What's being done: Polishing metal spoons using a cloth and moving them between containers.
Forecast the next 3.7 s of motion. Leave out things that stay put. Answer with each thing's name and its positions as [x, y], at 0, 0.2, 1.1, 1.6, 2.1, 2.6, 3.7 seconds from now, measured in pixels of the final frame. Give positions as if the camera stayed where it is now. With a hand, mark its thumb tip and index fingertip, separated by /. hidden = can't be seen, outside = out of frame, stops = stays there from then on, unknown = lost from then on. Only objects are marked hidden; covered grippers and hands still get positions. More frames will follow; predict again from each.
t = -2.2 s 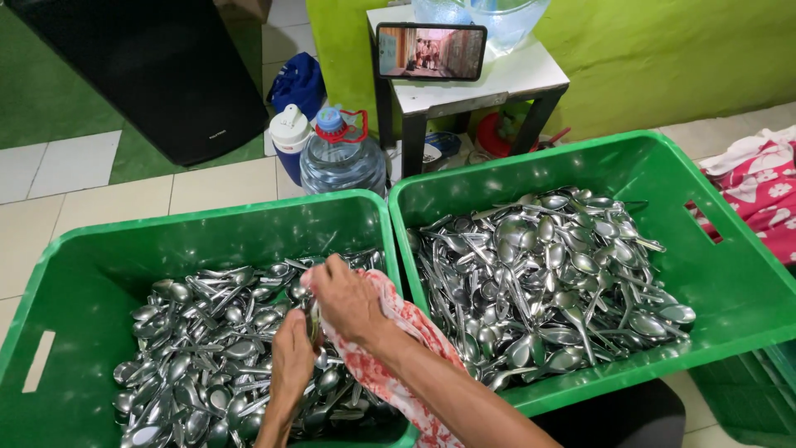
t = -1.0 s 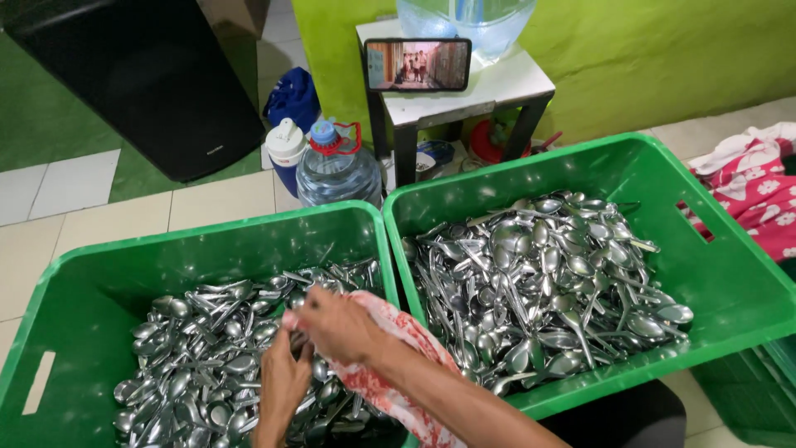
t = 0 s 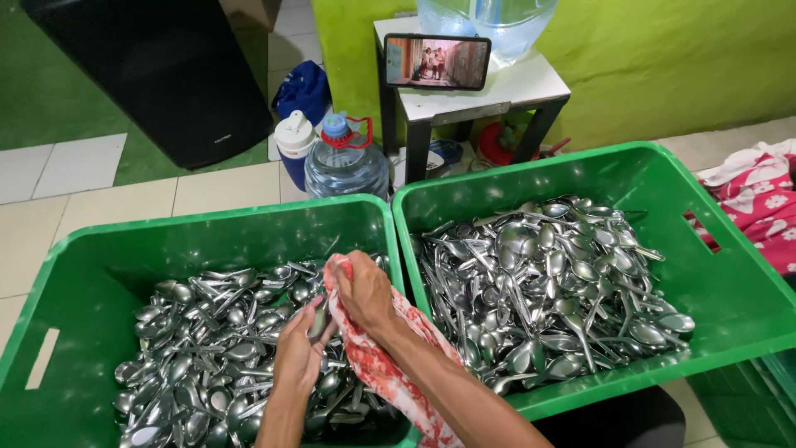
metal spoon: [320, 319] [316, 305] [317, 308] [307, 294] [301, 304] [274, 331] [286, 323]
left hand: [311, 308]/[324, 299] [302, 306]/[314, 291] [310, 302]/[319, 289] [280, 302]/[306, 281] [288, 307]/[290, 293] [240, 329]/[245, 310] [274, 314]/[277, 294]
right hand: [342, 261]/[346, 271] [344, 264]/[344, 262] [319, 284]/[323, 285] [310, 314]/[313, 319] [328, 292]/[320, 292] [307, 318]/[309, 315] [300, 310]/[294, 298]

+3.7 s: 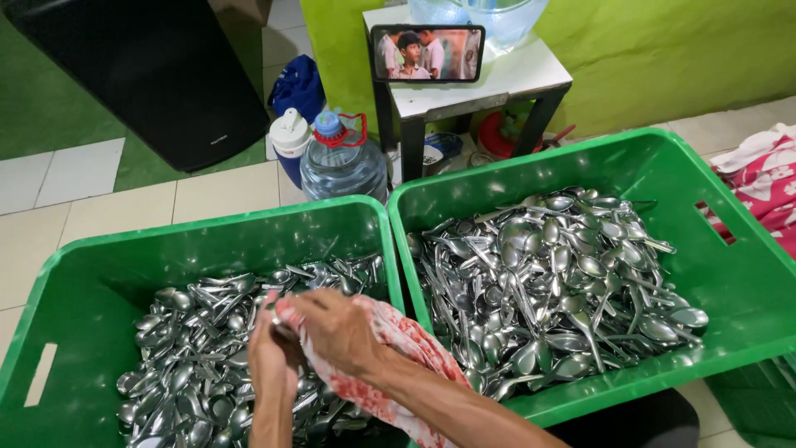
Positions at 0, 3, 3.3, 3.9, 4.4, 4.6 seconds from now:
red and white patterned cloth: [386, 371] [383, 352] [384, 353] [376, 354] [377, 350] [380, 361]
left hand: [271, 317]/[275, 297] [268, 328]/[294, 347] [258, 315]/[265, 314] [278, 334]/[274, 330] [283, 337]/[276, 335] [275, 329]/[272, 326]
right hand: [296, 314]/[290, 301] [359, 267]/[347, 251] [353, 254]/[364, 260] [344, 273]/[345, 255] [354, 269]/[351, 269] [341, 278]/[344, 281]

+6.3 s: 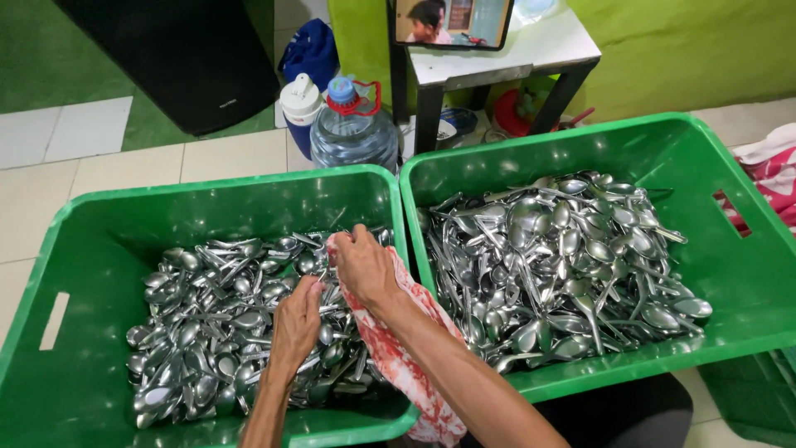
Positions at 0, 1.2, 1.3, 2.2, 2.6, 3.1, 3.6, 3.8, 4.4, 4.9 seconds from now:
metal spoon: [326, 274] [323, 274] [323, 273] [318, 257] [299, 255] [347, 243] [353, 237] [355, 234] [315, 258] [328, 270]
left hand: [314, 285]/[323, 290] [310, 290]/[313, 294] [304, 289]/[311, 292] [296, 284]/[306, 290] [289, 282]/[293, 276] [352, 291]/[345, 271] [346, 295]/[355, 309] [333, 276]/[333, 289] [298, 247]/[319, 245] [320, 254]/[340, 253]
right hand: [341, 251]/[339, 244] [339, 249]/[335, 249] [344, 234]/[347, 241] [358, 233]/[355, 229] [359, 241]/[358, 252] [338, 257]/[345, 255] [355, 240]/[354, 257] [352, 242]/[354, 261] [327, 291]/[335, 307] [346, 259]/[344, 248]

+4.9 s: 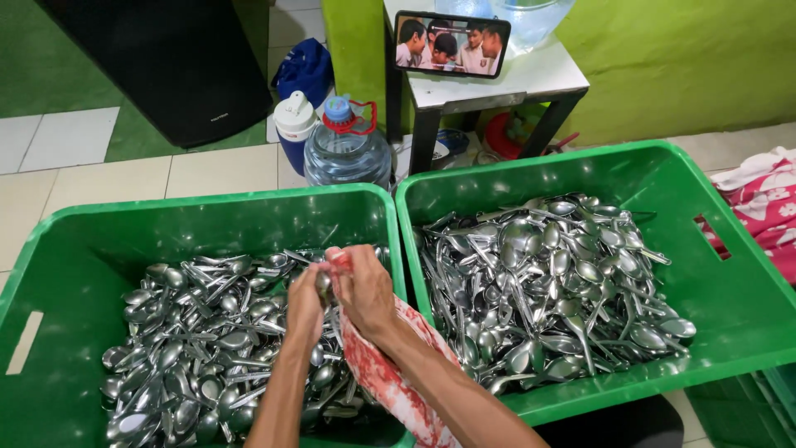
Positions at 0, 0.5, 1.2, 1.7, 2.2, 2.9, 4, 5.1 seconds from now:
metal spoon: [322, 285] [307, 281] [314, 278] [322, 286] [309, 288] [324, 274] [281, 242] hidden
left hand: [313, 268]/[334, 267] [289, 263]/[305, 259] [303, 263]/[310, 266] [317, 277]/[331, 284] [271, 263]/[299, 270] [321, 283]/[336, 292] [288, 268]/[306, 268] [311, 354]/[347, 352]
right hand: [341, 273]/[339, 263] [320, 314]/[315, 310] [325, 296]/[325, 290] [321, 306]/[321, 308] [324, 314]/[331, 327] [342, 270]/[344, 260] [325, 302]/[332, 264] [388, 291]/[403, 288]

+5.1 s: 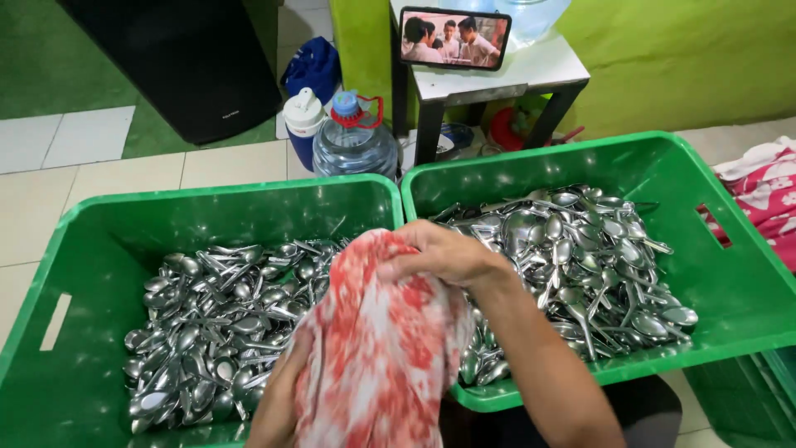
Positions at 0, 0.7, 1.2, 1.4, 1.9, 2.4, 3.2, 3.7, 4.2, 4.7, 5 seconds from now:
red and white patterned cloth: [379, 342] [367, 346] [382, 353] [385, 358] [374, 348] [376, 344] [370, 372] stops
metal spoon: hidden hidden hidden hidden hidden hidden [307, 273] [304, 256] [318, 276] [327, 276] [327, 276]
left hand: [310, 344]/[346, 343] [333, 310]/[338, 304] [377, 345]/[388, 352] [296, 319]/[311, 314] [239, 308]/[236, 305] [241, 305]/[240, 304] [291, 286]/[291, 292] [291, 284]/[300, 295] [313, 290]/[317, 301] stops
right hand: [383, 280]/[398, 278] [339, 235]/[337, 228] [347, 271]/[334, 272] [375, 247]/[386, 264] [356, 262]/[358, 266] [356, 266]/[341, 254] [342, 277]/[338, 265] [348, 262]/[341, 247] [331, 268]/[330, 267] [337, 252]/[333, 249] [330, 258]/[328, 256]

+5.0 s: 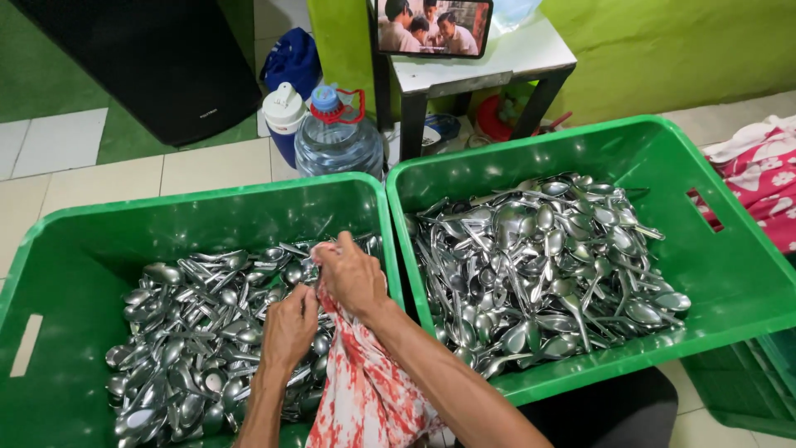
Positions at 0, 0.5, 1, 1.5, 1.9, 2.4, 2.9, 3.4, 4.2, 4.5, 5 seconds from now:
red and white patterned cloth: [363, 371] [367, 369] [368, 362] [368, 378] [366, 363] [370, 378] [364, 362] [365, 364] [363, 362] [362, 366] [379, 362]
metal spoon: [317, 276] [315, 275] [311, 274] [306, 282] [310, 271] [313, 282] [313, 284] [306, 291] [322, 255] [324, 252] [350, 236]
left hand: [308, 292]/[313, 305] [301, 292]/[309, 305] [293, 294]/[302, 307] [298, 293]/[306, 312] [295, 292]/[298, 313] [305, 304]/[304, 311] [306, 299]/[315, 304] [295, 302]/[301, 315] [308, 291]/[321, 305] [312, 290]/[324, 305] [340, 333]/[354, 309]
right hand: [320, 258]/[317, 255] [331, 255]/[327, 250] [343, 246]/[336, 234] [313, 269]/[310, 262] [331, 249]/[324, 241] [319, 265]/[323, 269] [338, 246]/[333, 241] [343, 252]/[327, 243] [336, 259]/[320, 258] [312, 269]/[305, 264] [336, 243]/[332, 246]

